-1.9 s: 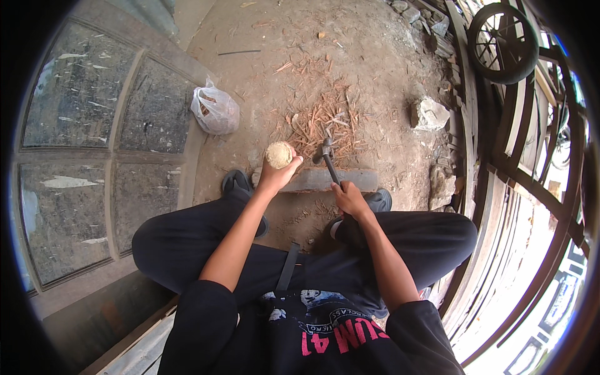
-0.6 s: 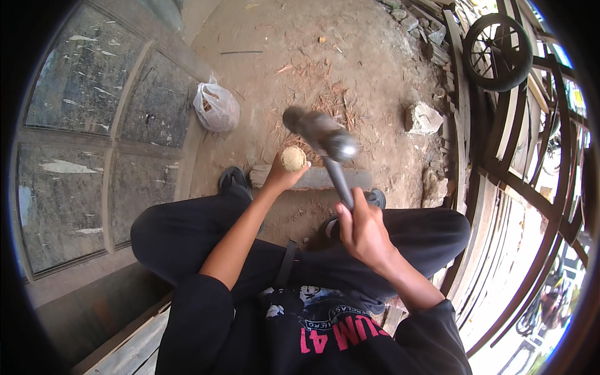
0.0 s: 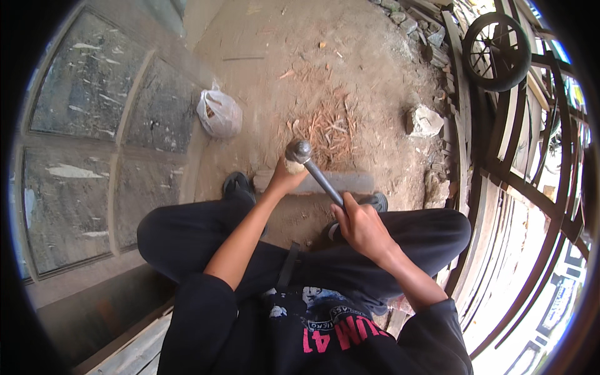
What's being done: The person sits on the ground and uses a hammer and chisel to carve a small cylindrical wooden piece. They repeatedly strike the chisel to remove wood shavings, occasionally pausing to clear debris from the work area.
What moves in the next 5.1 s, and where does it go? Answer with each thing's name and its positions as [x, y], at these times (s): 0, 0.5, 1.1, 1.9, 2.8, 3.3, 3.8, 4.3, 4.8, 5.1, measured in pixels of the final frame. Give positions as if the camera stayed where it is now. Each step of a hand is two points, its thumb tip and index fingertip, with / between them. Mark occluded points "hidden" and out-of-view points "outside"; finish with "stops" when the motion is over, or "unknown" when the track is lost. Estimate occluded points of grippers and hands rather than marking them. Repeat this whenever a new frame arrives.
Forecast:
ball-peen hammer: [320, 177] [328, 178] [334, 174] [334, 201] [322, 200] [322, 200] [322, 200] [336, 201] stops
wooden-handled chisel: [294, 168] [301, 167] [299, 167] [258, 127] [137, 157] [147, 150] [165, 142] [242, 134] [294, 154] [294, 152]
left hand: [311, 167]/[304, 163] [315, 169]/[311, 159] [314, 168]/[309, 161] [279, 123]/[268, 121] [132, 136]/[123, 143] [143, 131]/[134, 135] [178, 121]/[165, 125] [275, 134]/[262, 134] [312, 154]/[304, 156] [313, 151]/[302, 157]
right hand: [337, 212]/[348, 211] [345, 212]/[357, 215] [341, 207]/[349, 209] [332, 213]/[338, 216] [239, 245]/[235, 247] [249, 237]/[250, 237] [342, 180]/[343, 175] [328, 205]/[341, 205] [325, 203]/[336, 203] [322, 199]/[334, 203]

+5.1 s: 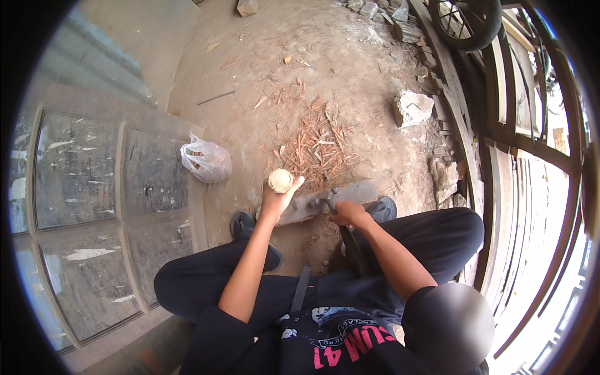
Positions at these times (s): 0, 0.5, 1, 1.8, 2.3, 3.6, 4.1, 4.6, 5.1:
wooden-handled chisel: [282, 184] [293, 191] [295, 189] [297, 189] [290, 202] [278, 188] stops
left hand: [300, 178]/[292, 186] [311, 186]/[301, 192] [312, 188]/[304, 191] [313, 187]/[305, 190] [305, 200]/[300, 198] [294, 188]/[289, 187] [290, 190]/[285, 189] stops
right hand: [327, 218]/[341, 218] [326, 217]/[337, 215] [326, 217]/[337, 214] [327, 215]/[342, 216] [345, 162]/[351, 165] [306, 192]/[305, 189] [314, 181]/[313, 177] [302, 196]/[302, 196] [317, 185]/[316, 182]

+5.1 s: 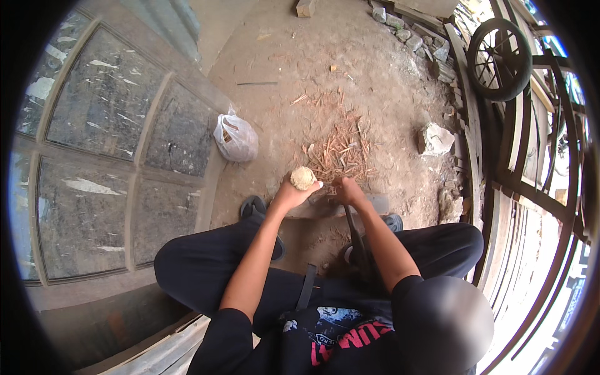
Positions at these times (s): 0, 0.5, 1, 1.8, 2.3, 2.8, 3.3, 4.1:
ball-peen hammer: [352, 228] [354, 228] [354, 229] [363, 200] [358, 198] [358, 200] [361, 186] [355, 202]
wooden-handled chisel: [304, 180] [313, 175] [316, 183] [322, 187] [329, 192] [326, 189] [327, 190] [305, 163]
left hand: [319, 182]/[312, 183] [330, 180]/[325, 176] [331, 190]/[331, 184] [327, 193]/[326, 190] [337, 201]/[331, 178] [336, 200]/[332, 177] [334, 201]/[331, 183] [318, 163]/[316, 160]
right hand: [336, 189]/[335, 186] [346, 231]/[363, 237] [345, 231]/[357, 236] [360, 207]/[366, 217] [368, 227]/[377, 222] [368, 229]/[378, 223] [364, 219]/[374, 218] [352, 218]/[359, 224]

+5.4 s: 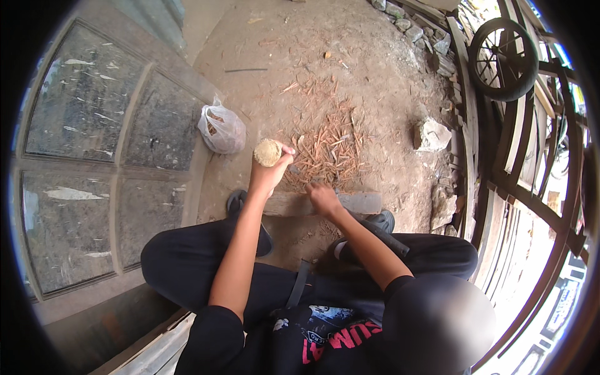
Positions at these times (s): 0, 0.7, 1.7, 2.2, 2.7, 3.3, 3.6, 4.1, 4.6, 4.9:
ball-peen hammer: [377, 232] [377, 232] [377, 232] [377, 232] [377, 232] [352, 213] [350, 212] [363, 186] [340, 217] [365, 213]
wooden-handled chisel: [275, 157] [273, 157] [269, 157] [274, 159] [286, 179] [291, 188] [293, 192] [306, 194] [304, 194] [303, 190]
left hand: [289, 157]/[286, 153] [287, 158]/[285, 154] [285, 157]/[283, 153] [290, 158]/[288, 155] [297, 180]/[297, 177] [306, 188]/[303, 187] [312, 191]/[305, 191] [322, 191]/[312, 195] [320, 191]/[316, 188] [316, 186]/[311, 185]
right hand: [313, 195]/[311, 190] [348, 162]/[345, 158] [317, 163]/[318, 158] [315, 195]/[316, 196] [312, 203]/[318, 205] [358, 222]/[371, 212] [353, 227]/[361, 223] [373, 217]/[378, 209] [362, 249]/[372, 243] [367, 244]/[377, 237]

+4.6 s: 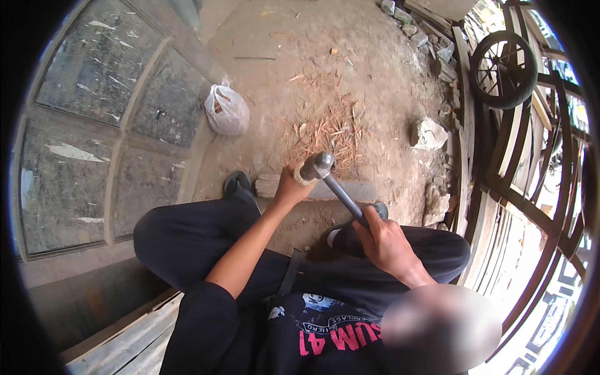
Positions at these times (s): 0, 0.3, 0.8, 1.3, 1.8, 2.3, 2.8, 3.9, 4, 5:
ball-peen hammer: [339, 192] [366, 186] [350, 196] stops
wooden-handled chisel: [303, 174] [302, 172] [272, 149] [270, 148] [266, 144] [271, 146] [305, 167] [316, 180] [315, 182] [296, 152]
thin reddish wood stick: hidden hidden [298, 182] [298, 182] hidden hidden hidden [327, 171] [328, 172] hidden
left hand: [319, 173]/[315, 170] [315, 168]/[310, 167] [286, 138]/[285, 144] [284, 140]/[277, 138] [270, 128]/[263, 127] [281, 132]/[275, 132] [319, 155]/[318, 152] [323, 153]/[321, 158] [324, 155]/[321, 159] [315, 141]/[313, 140]
right hand: [359, 226]/[368, 221] [365, 218]/[374, 212] [355, 207]/[360, 212] [327, 180]/[324, 168] [295, 180]/[295, 179] [308, 170]/[308, 170] [341, 166]/[339, 161] [337, 174]/[331, 171] [340, 179]/[334, 175] [362, 161]/[362, 162]

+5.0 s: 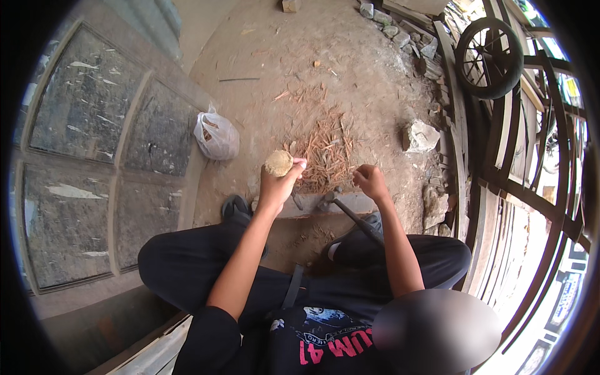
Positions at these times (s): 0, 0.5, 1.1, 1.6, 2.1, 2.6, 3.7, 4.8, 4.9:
ball-peen hammer: [353, 217] [353, 217] [353, 217] [353, 217] [353, 217] [353, 217] [344, 195] [402, 210] [396, 210]
wooden-handled chisel: [285, 174] [276, 170] [273, 166] [271, 163] [265, 163] [273, 170] [307, 189] [317, 188] [317, 188]
left hand: [303, 162]/[301, 160] [294, 161]/[292, 163] [290, 157]/[285, 161] [287, 154]/[283, 157] [286, 150]/[282, 153] [292, 161]/[287, 162] [326, 184]/[314, 190] [327, 193]/[321, 188] [327, 193]/[321, 187]
right hand: [355, 173]/[356, 174] [343, 151]/[341, 148] [339, 148]/[336, 146] [338, 146]/[339, 145] [326, 170]/[329, 168] [310, 196]/[315, 194] [338, 200]/[349, 205] [374, 230]/[379, 222] [368, 227]/[375, 220]

